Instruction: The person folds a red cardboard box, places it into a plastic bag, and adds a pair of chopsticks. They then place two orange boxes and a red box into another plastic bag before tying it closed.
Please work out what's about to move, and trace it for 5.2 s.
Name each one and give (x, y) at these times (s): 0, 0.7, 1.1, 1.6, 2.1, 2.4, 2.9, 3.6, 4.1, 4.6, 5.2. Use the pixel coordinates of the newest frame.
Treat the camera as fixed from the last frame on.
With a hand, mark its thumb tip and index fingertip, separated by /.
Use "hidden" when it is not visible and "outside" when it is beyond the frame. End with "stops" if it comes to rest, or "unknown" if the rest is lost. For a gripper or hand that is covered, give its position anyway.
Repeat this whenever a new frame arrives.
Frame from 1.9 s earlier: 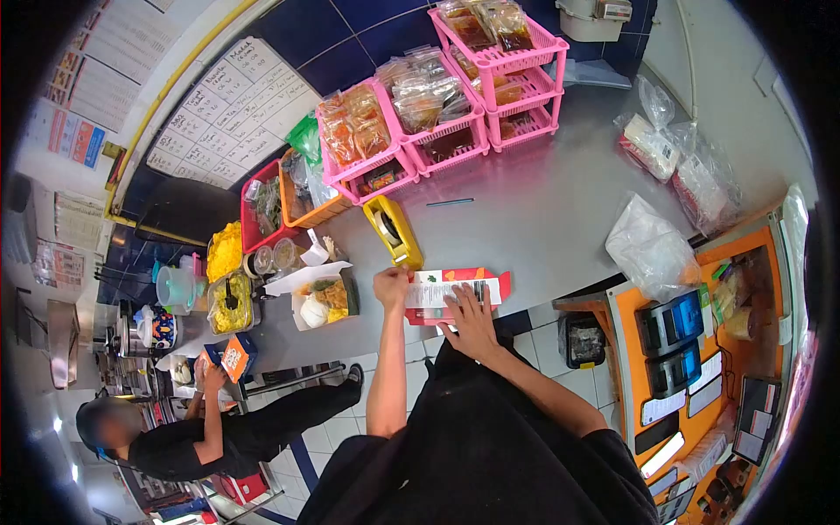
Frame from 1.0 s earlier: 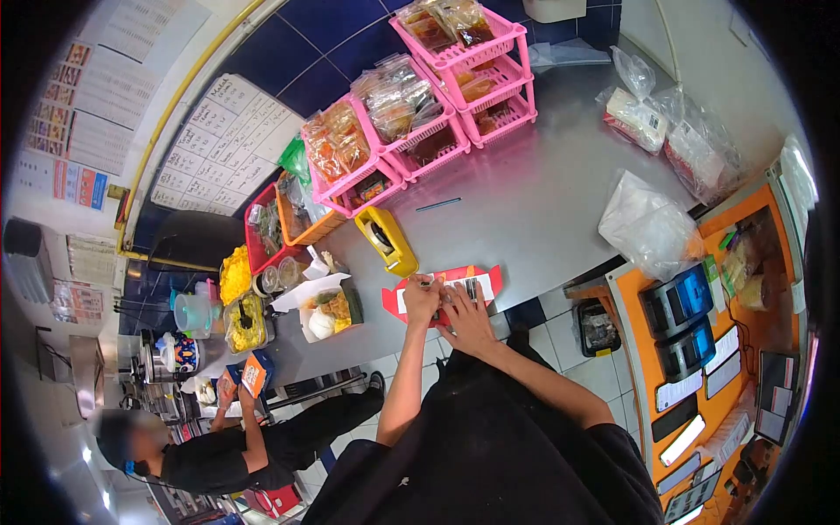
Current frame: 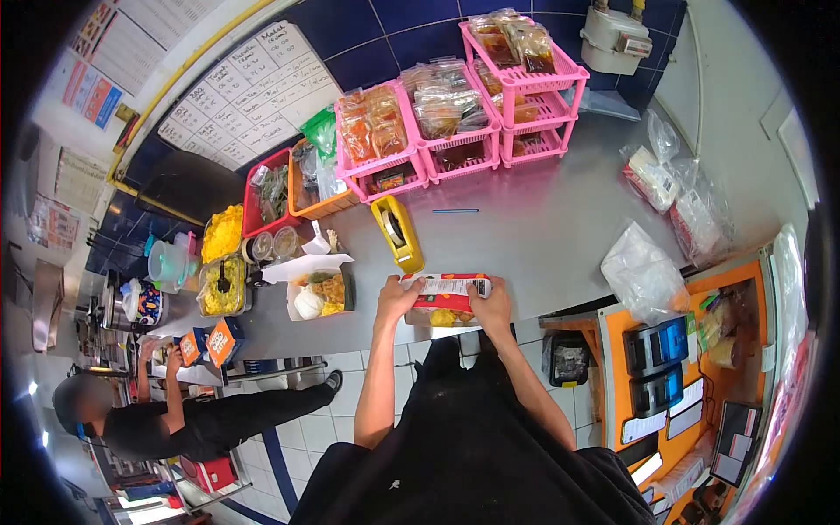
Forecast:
red cardboard food box with white receipt: (446, 297) (442, 302) (450, 302) (448, 294) (450, 292) (446, 292) (447, 294) (460, 286) (521, 247) stops
red cardboard food box with rooster logo: (318, 293) (318, 293) (318, 293) (318, 293) (318, 293) (318, 293) (318, 293) (318, 293) (324, 290) (329, 296) (335, 296)
left hand: (422, 276)/(396, 275) (410, 300)/(400, 282) (423, 323)/(425, 300) (394, 248)/(394, 251) (405, 260)/(408, 263) (393, 282)/(392, 281) (443, 311)/(436, 312) (454, 319)/(448, 297) (294, 258)/(292, 274) (314, 292)/(285, 285) (307, 289)/(308, 293)
right hand: (470, 282)/(492, 275) (452, 320)/(467, 274) (457, 319)/(444, 287) (450, 321)/(434, 299) (448, 318)/(440, 290) (450, 316)/(446, 285) (451, 317)/(447, 283) (463, 317)/(455, 282) (417, 264)/(405, 241) (328, 282)/(349, 260) (337, 279)/(360, 276)

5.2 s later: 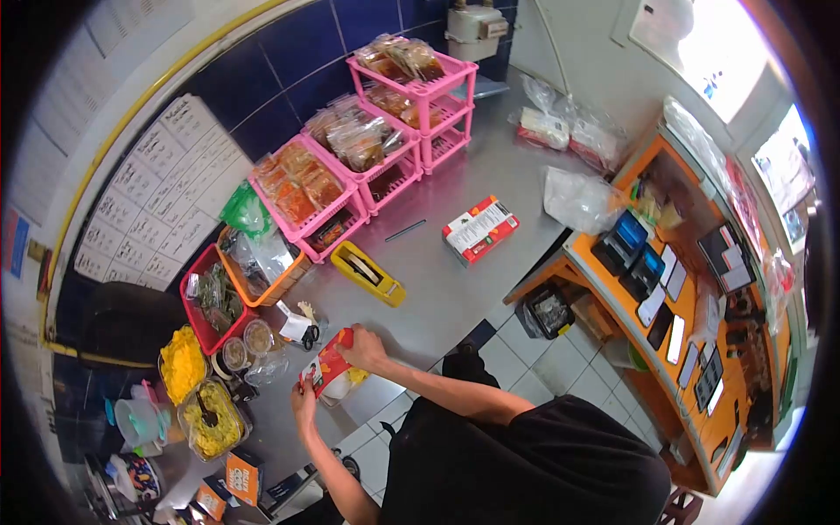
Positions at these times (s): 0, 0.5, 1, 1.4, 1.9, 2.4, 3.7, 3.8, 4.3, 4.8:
red cardboard food box with rooster logo: (333, 367) (336, 369) (342, 371) (365, 366) (439, 320) (453, 307) (443, 301) (443, 302) (444, 301) (447, 294)
left hand: (309, 371)/(309, 377) (322, 374)/(309, 378) (349, 400)/(328, 379) (373, 399)/(355, 375) (431, 337)/(422, 328) (381, 279)/(382, 285) (456, 311)/(448, 318) (456, 314)/(450, 320) (454, 321)/(449, 315) (460, 305)/(449, 274)
right hand: (337, 343)/(354, 330) (351, 347)/(362, 332) (373, 388)/(336, 365) (392, 385)/(354, 377) (454, 339)/(431, 337) (479, 318)/(461, 314) (465, 315)/(455, 303) (465, 316)/(455, 303) (472, 313)/(463, 302) (469, 303)/(466, 294)

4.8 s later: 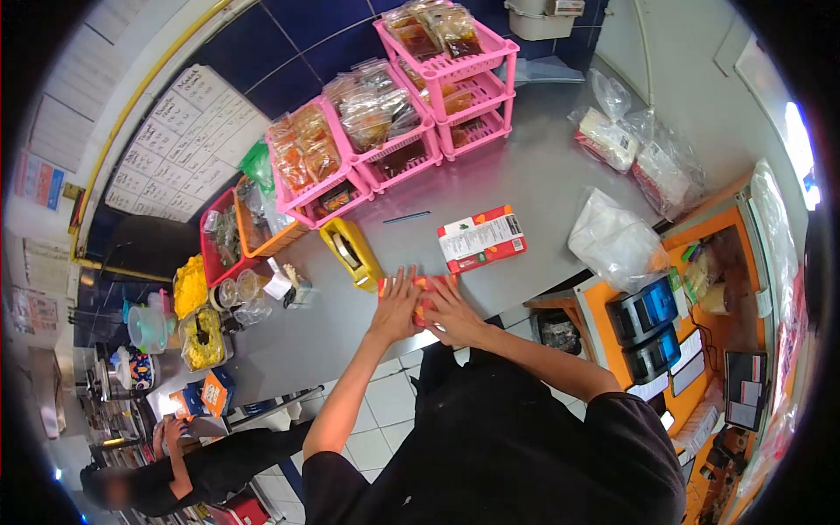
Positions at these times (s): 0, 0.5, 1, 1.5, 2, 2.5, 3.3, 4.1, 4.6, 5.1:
red cardboard food box with rooster logo: (419, 301) (432, 316) (478, 221) stops
left hand: (425, 318)/(423, 283) (436, 340)/(427, 297) (487, 250)/(483, 198) (493, 250)/(497, 224) (521, 350)/(512, 336) (601, 306)/(602, 299) (601, 255)/(601, 254) (606, 243)/(606, 237) (601, 249)/(605, 243) (593, 242)/(594, 240)
right hand: (430, 322)/(429, 312) (455, 336)/(432, 300) (503, 245)/(489, 204) (502, 243)/(498, 223) (615, 260)/(617, 256) (646, 236)/(646, 236) (630, 255)/(636, 257) (608, 252)/(606, 242) (615, 254)/(615, 246) (585, 257)/(589, 249)

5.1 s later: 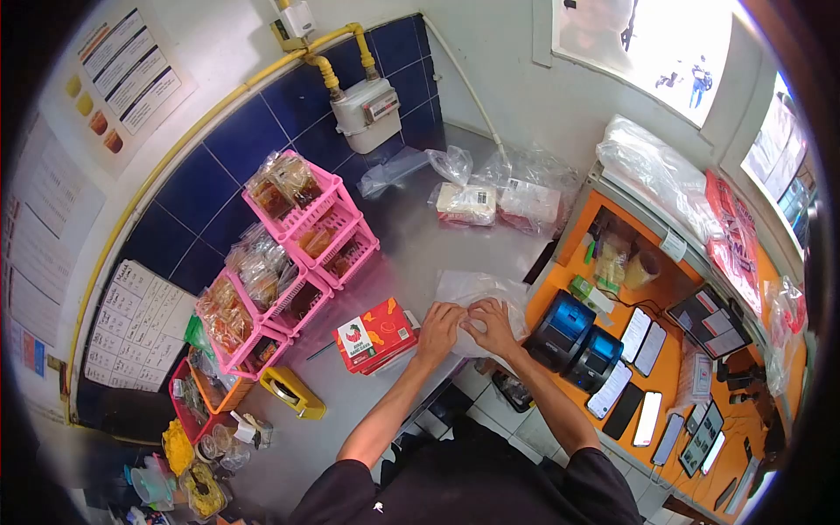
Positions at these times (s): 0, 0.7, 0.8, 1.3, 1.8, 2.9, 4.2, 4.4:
clear plastic bag: (480, 310) (419, 326) (437, 340) (390, 428) (374, 446) (324, 421) (268, 428) (261, 418)
green plastic cutlery packet: (197, 335) (197, 335) (197, 335) (197, 335) (197, 335) (197, 335) (201, 352) (205, 351)
left hand: (460, 312)/(461, 309) (325, 319)/(326, 333) (352, 339)/(351, 350) (383, 420)/(375, 414) (353, 436)/(370, 445) (252, 443)/(247, 435) (192, 365)/(183, 364) (196, 366)/(187, 361)
right hand: (465, 325)/(468, 316) (515, 289)/(512, 278) (519, 326)/(516, 323) (390, 393)/(398, 402) (372, 451)/(374, 441) (328, 365)/(327, 360) (249, 379)/(248, 385) (225, 381)/(223, 386)

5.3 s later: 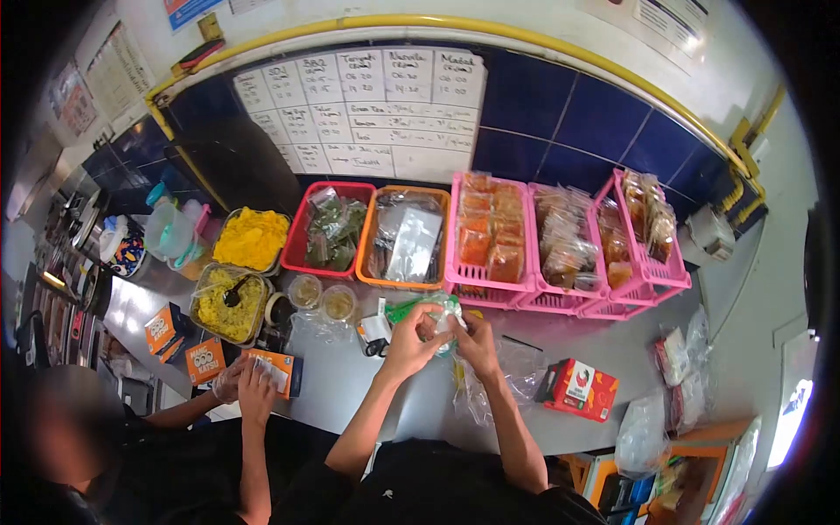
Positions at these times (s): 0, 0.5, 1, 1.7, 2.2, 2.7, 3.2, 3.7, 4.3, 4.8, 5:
red cardboard food box with rooster logo: (583, 390) (583, 390) (583, 390) (583, 390) (583, 390) (583, 390) (589, 388) (603, 391) (594, 393) (577, 387) (583, 391)
clear plastic bag: (500, 378) (522, 416) (516, 424) (519, 411) (557, 449) (532, 472) (611, 489) (602, 473) (593, 455) stops
green plastic cutlery packet: (425, 316) (487, 363) (485, 361) (455, 317) (431, 224) stops
left hand: (448, 332)/(441, 312) (479, 385)/(475, 370) (469, 387)/(472, 379) (436, 337)/(435, 307) (519, 386)/(507, 362) (544, 461)/(542, 450) (590, 418)/(610, 390) (597, 413)/(617, 394) (590, 422)/(599, 397) (573, 378)/(552, 361) (584, 380)/(566, 365)
right hand: (450, 316)/(448, 322) (499, 370)/(498, 362) (495, 368)/(494, 360) (482, 367)/(489, 357) (571, 439)/(581, 417) outside (638, 483)/(638, 470) (614, 421)/(614, 415) (617, 416)/(638, 402) (617, 383)/(624, 379) (621, 385)/(622, 389)

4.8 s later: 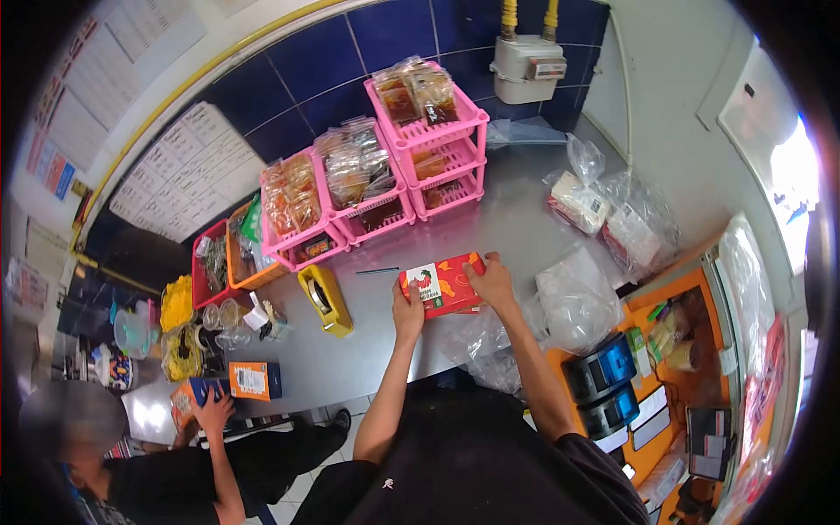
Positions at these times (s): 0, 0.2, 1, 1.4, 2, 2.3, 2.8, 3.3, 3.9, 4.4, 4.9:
red cardboard food box with rooster logo: (442, 285) (446, 286) (454, 287) (452, 286) (444, 287) (445, 289) (447, 288) (448, 287) (451, 285) (454, 285) (473, 383)
left hand: (411, 278)/(393, 273) (416, 275)/(401, 270) (444, 309)/(434, 282) (432, 314)/(432, 290) (321, 313)/(325, 318) (318, 313)/(322, 316) (360, 336)/(361, 337) (463, 305)/(453, 302) (463, 303)/(465, 285) (471, 308)/(486, 257) (482, 379)/(485, 326)
right hand: (467, 260)/(487, 253) (472, 261)/(488, 264) (472, 310)/(474, 266) (468, 312)/(465, 279) (466, 311)/(464, 295) (466, 309)/(464, 291) (470, 308)/(468, 290) (469, 309)/(469, 286) (472, 308)/(474, 280) (543, 301)/(541, 293) (471, 431)/(458, 424)

